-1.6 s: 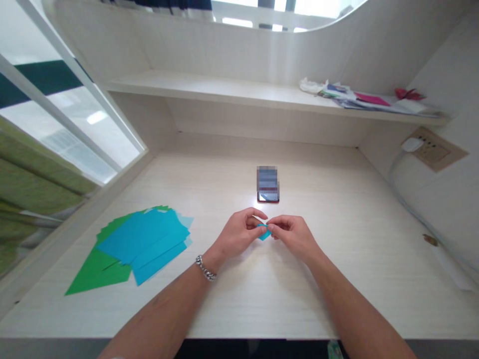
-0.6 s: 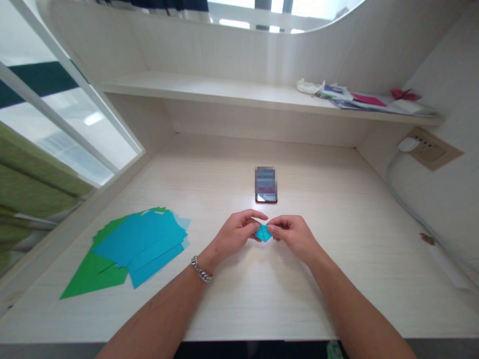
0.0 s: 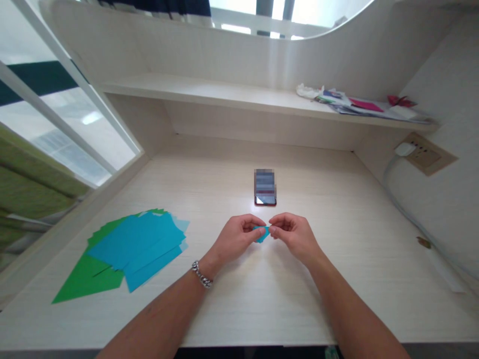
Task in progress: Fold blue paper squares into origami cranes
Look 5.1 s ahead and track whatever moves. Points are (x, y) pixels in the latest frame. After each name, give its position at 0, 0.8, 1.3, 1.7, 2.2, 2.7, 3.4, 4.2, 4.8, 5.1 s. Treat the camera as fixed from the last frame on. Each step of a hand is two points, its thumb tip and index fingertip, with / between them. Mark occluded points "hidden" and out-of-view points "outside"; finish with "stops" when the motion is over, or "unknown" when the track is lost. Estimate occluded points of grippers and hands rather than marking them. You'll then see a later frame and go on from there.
small folded blue origami paper: (263, 234) (263, 234) (263, 237) (263, 234) (264, 237) (264, 236) (268, 233) (262, 221) (264, 227) (265, 228)
left hand: (267, 231)/(267, 227) (267, 229)/(267, 228) (266, 229)/(263, 237) (265, 227)/(267, 233) (263, 232)/(265, 237) (265, 231)/(267, 236) (267, 239)/(276, 227) (262, 219)/(260, 219) (266, 224)/(262, 227) (267, 223)/(263, 226)
right hand: (269, 230)/(270, 224) (270, 224)/(268, 231) (270, 228)/(269, 236) (271, 227)/(268, 234) (276, 237)/(271, 241) (269, 231)/(269, 236) (275, 225)/(275, 230) (268, 222)/(265, 220) (270, 220)/(270, 223) (270, 221)/(271, 223)

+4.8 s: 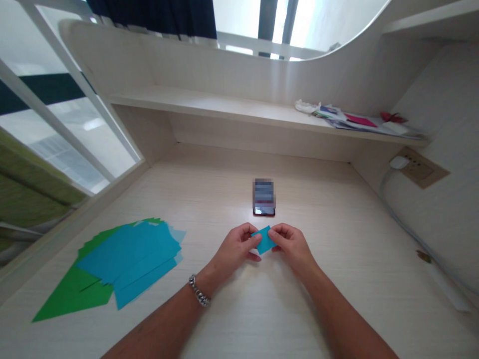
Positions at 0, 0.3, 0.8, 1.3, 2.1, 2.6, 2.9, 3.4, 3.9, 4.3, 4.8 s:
left hand: (265, 236)/(261, 239) (267, 235)/(262, 237) (266, 235)/(259, 237) (265, 233)/(260, 237) (261, 229)/(258, 234) (260, 228)/(257, 233) (263, 231)/(260, 233) (269, 247)/(265, 221) (270, 247)/(272, 229) (266, 242)/(271, 233) (265, 234)/(266, 232)
right hand: (269, 232)/(270, 235) (269, 232)/(270, 234) (271, 231)/(270, 230) (273, 232)/(269, 229) (265, 237)/(266, 232) (263, 243)/(261, 235) (261, 245)/(259, 245) (269, 230)/(263, 232) (270, 229)/(262, 228) (283, 218)/(267, 228) (265, 240)/(265, 233)

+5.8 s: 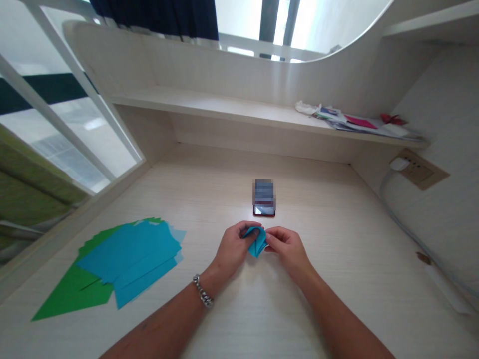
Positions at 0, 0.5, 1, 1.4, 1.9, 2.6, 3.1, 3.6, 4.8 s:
small folded blue origami paper: (257, 241) (258, 244) (260, 244) (260, 246) (261, 245) (264, 247) (264, 249) (262, 246) (269, 242)
left hand: (261, 232)/(262, 226) (263, 238)/(265, 229) (265, 240)/(267, 228) (265, 245)/(267, 230) (264, 243)/(270, 243) (268, 246)/(267, 257) (268, 251)/(266, 260) (267, 245)/(268, 252) (265, 234)/(271, 230)
right hand: (265, 235)/(262, 235) (263, 240)/(261, 232) (264, 240)/(263, 235) (265, 239)/(262, 236) (265, 239)/(263, 236) (268, 236)/(264, 235) (269, 235)/(266, 234) (273, 228)/(270, 230) (267, 237)/(269, 235)

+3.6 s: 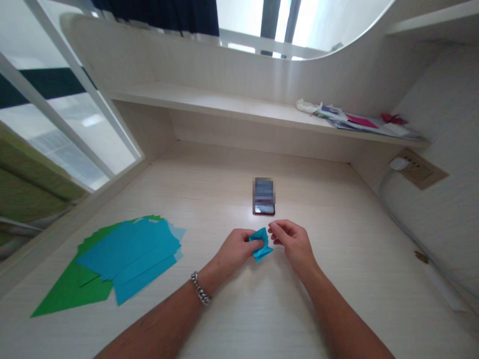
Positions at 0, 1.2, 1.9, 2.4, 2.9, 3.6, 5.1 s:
small folded blue origami paper: (261, 244) (269, 240) (266, 238) (266, 243) (264, 240) (265, 247) (265, 253)
left hand: (267, 243)/(267, 250) (265, 232)/(271, 228) (266, 234)/(269, 227) (267, 237)/(269, 231) (266, 235)/(269, 231) (268, 239)/(266, 243) (270, 241)/(267, 248)
right hand: (272, 226)/(269, 228) (267, 235)/(269, 233) stops

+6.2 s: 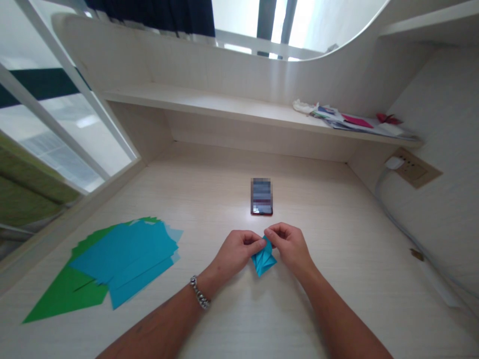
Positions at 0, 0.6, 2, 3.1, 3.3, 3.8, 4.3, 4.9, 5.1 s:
small folded blue origami paper: (264, 255) (264, 238) (263, 232) (261, 239) (261, 240) (261, 239) (263, 235) (268, 244) (267, 245)
left hand: (268, 243)/(267, 249) (264, 234)/(265, 230) (270, 244)/(264, 227) (261, 236)/(260, 229) (260, 235)/(259, 232) (264, 237)/(261, 227) (269, 244)/(263, 228) (270, 242)/(268, 244) (271, 245)/(266, 247)
right hand: (266, 232)/(266, 237) (265, 233)/(264, 232) (267, 230)/(269, 229) (266, 236)/(264, 231) (268, 238)/(265, 231) (266, 236)/(264, 231) (267, 233)/(270, 225) (266, 233)/(269, 229) (267, 233)/(266, 227)

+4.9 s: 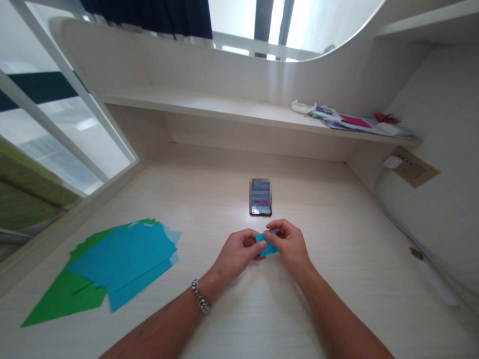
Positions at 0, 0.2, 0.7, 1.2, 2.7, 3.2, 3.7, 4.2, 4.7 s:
small folded blue origami paper: (266, 244) (266, 246) (263, 238) (261, 235) (258, 228) (257, 231) (252, 231) (252, 233) (256, 243)
left hand: (269, 243)/(267, 244) (269, 246)/(265, 248) (262, 239)/(264, 235) (262, 240)/(262, 236) (258, 234)/(257, 216) (256, 231)/(257, 219) (255, 232)/(258, 220) (259, 236)/(258, 220) (261, 243)/(262, 232)
right hand: (265, 233)/(267, 229) (265, 234)/(265, 228) (269, 230)/(268, 226) (267, 231)/(266, 229) (268, 231)/(263, 227) (267, 230)/(259, 228) (263, 237)/(254, 229) (265, 234)/(258, 228) (265, 234)/(263, 231)

